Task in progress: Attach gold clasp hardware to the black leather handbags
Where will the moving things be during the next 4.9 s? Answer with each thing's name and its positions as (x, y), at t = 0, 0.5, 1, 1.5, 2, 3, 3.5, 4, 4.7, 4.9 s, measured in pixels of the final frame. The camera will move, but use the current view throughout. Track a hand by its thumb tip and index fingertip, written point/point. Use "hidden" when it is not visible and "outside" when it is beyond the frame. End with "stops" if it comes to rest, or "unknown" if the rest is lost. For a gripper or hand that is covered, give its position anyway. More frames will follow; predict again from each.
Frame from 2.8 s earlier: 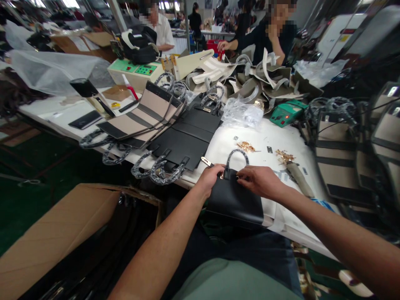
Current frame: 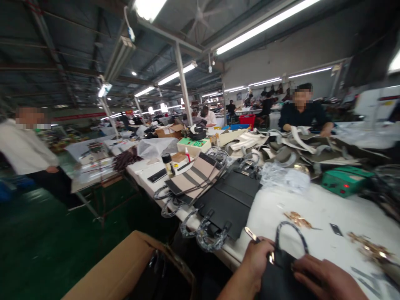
black leather handbag with gold clasp: (284, 283) (282, 277) (289, 285) outside outside (295, 293) (285, 288) (290, 290) outside outside
hand tool with wrapped olive handle: (392, 271) (392, 271) (392, 271) (392, 271) (392, 271) (392, 271) (392, 271) (392, 271) (392, 271) outside
left hand: (273, 251)/(277, 246) (273, 242)/(276, 241) (271, 246)/(274, 241) (276, 248)/(277, 239) (288, 252)/(288, 241) (264, 239)/(269, 237) (262, 248)/(269, 243) (263, 248)/(270, 244) (293, 275)/(296, 261) (291, 274)/(295, 264)
right hand: (298, 274)/(293, 277) (297, 268)/(291, 270) (307, 272)/(300, 253) (332, 289)/(323, 255) outside/(341, 264) (311, 270)/(304, 254) (305, 275)/(303, 261) unknown

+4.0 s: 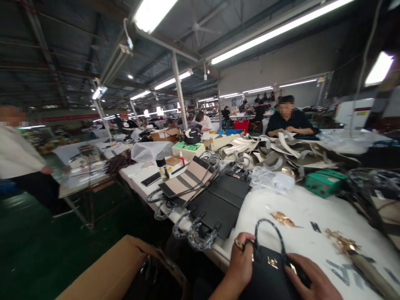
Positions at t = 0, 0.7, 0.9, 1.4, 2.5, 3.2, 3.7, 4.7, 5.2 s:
black leather handbag with gold clasp: (271, 281) (288, 294) (285, 295) (284, 296) (272, 284) (273, 280) (274, 281) (274, 285) (279, 285)
hand tool with wrapped olive handle: (373, 277) (373, 277) (375, 277) (374, 275) (292, 282) (293, 281) (291, 278) (307, 287) (369, 276)
left hand: (249, 244)/(256, 241) (275, 267)/(277, 255) (273, 267)/(277, 258) (265, 258)/(273, 257) (267, 258)/(273, 256) (269, 255)/(273, 254) (269, 254)/(274, 255) (248, 230)/(251, 227) (240, 226)/(247, 222)

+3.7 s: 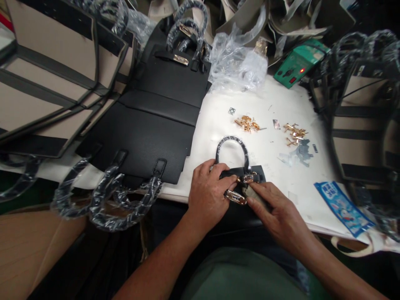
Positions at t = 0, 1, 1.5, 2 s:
black leather handbag with gold clasp: (241, 210) (247, 225) (273, 257) (273, 298)
hand tool with wrapped olive handle: (258, 198) (289, 223) (316, 167) (323, 169)
left hand: (234, 183)/(238, 179) (216, 185)/(217, 166) (208, 225)/(219, 182) unknown
right hand: (251, 198)/(244, 184) (283, 226)/(264, 194) (314, 169)/(312, 155) (316, 278)/(267, 231)

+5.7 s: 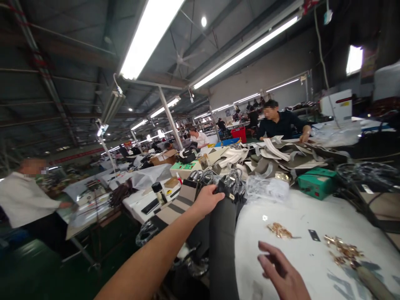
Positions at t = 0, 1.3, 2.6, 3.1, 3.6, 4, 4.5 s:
black leather handbag with beige lining: (223, 242) outside outside outside outside (247, 285) (266, 292)
left hand: (226, 195)/(225, 195) (237, 280)/(242, 274) outside/(219, 271) unknown

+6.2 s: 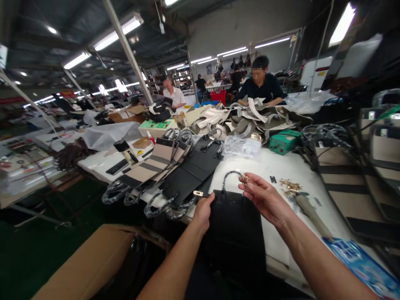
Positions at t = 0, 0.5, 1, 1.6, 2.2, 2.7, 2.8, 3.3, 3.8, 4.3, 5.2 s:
black leather handbag with beige lining: (234, 229) (232, 230) (228, 231) (225, 232) (224, 233) (224, 233) (224, 234) (225, 235) (225, 234) (232, 230) (235, 222)
small gold clasp fitting: (244, 179) (231, 188) (222, 201) (216, 197) (216, 199) (216, 198) (216, 198) (216, 198) (215, 194) (216, 198) (217, 203)
left hand: (216, 192)/(218, 199) (212, 192)/(217, 199) (209, 193)/(213, 203) (207, 193)/(214, 204) (207, 194)/(213, 206) (207, 194)/(213, 206) (207, 194)/(211, 207) (208, 194)/(216, 203) (209, 195)/(217, 199) (210, 192)/(215, 199) (221, 195)/(219, 195)
right hand: (248, 183)/(246, 176) (232, 193)/(233, 185) (220, 196)/(223, 194) (215, 198)/(218, 199) (215, 200)/(216, 198) (216, 201)/(217, 197) (216, 201)/(217, 197) (216, 200)/(216, 198) (215, 198)/(218, 196) (236, 208)/(236, 208) (239, 175)/(238, 177)

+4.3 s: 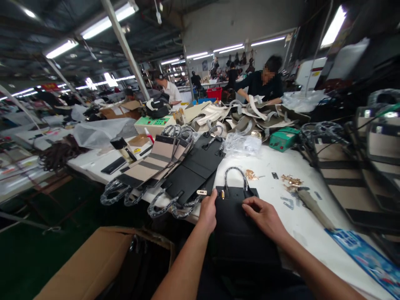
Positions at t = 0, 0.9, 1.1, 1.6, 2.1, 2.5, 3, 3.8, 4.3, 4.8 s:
black leather handbag with beige lining: (241, 225) (243, 217) (242, 218) (243, 227) (240, 228) (240, 224) (242, 223) (244, 226) (243, 225) (241, 222)
small gold clasp fitting: (223, 194) (224, 199) (225, 200) (223, 200) (222, 202) stops
small gold clasp fitting: hidden hidden (244, 170) (262, 186) (257, 196) (251, 191) (252, 188) (254, 211) (262, 202) (258, 201)
left hand: (217, 188)/(221, 195) (228, 192)/(225, 191) (229, 192)/(227, 192) (226, 195)/(225, 196) (225, 194)/(225, 197) (225, 194)/(226, 194) (227, 194)/(226, 195) stops
right hand: (244, 203)/(243, 203) (242, 171)/(242, 173) (242, 169)/(240, 171) (266, 186)/(264, 186) (259, 197)/(262, 188) (254, 189)/(256, 190) (255, 188)/(258, 190) (251, 205)/(250, 204) (264, 202)/(267, 204) (258, 200)/(260, 204)

